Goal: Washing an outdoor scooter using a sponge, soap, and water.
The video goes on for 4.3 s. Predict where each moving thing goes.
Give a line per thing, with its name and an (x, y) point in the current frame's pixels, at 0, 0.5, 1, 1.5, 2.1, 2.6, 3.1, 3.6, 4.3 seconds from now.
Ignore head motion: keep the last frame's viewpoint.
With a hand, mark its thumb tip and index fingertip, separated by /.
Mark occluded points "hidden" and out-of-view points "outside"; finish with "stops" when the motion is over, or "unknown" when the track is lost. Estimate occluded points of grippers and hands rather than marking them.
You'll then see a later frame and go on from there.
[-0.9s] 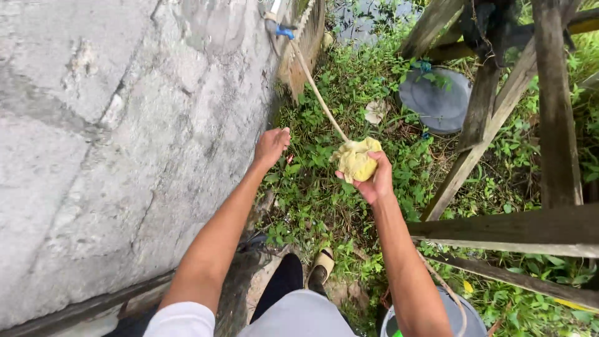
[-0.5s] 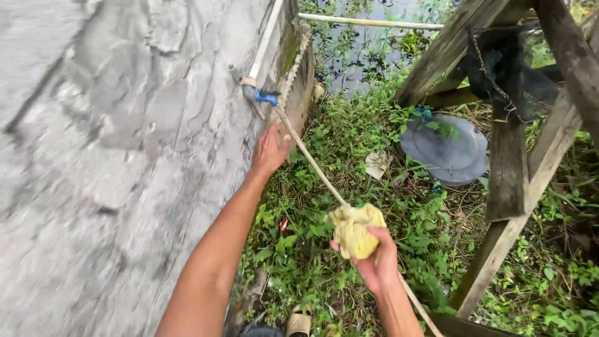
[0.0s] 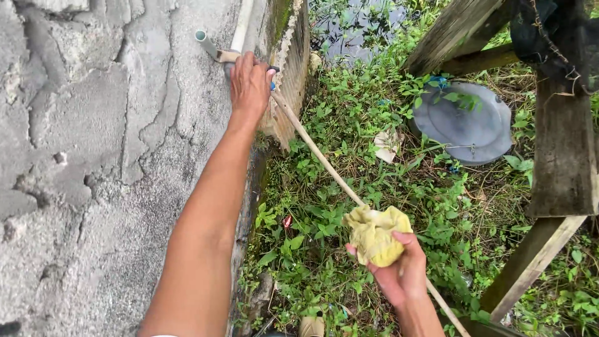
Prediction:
yellow cloth: (377, 235) (396, 256) outside hidden hidden hidden hidden hidden outside
blue tap handle: (270, 81) (273, 99) (256, 97) hidden hidden hidden hidden hidden hidden
left hand: (266, 75)/(262, 78) (269, 83)/(258, 80) outside unknown
right hand: (391, 235)/(385, 209) (423, 254)/(407, 227) outside unknown

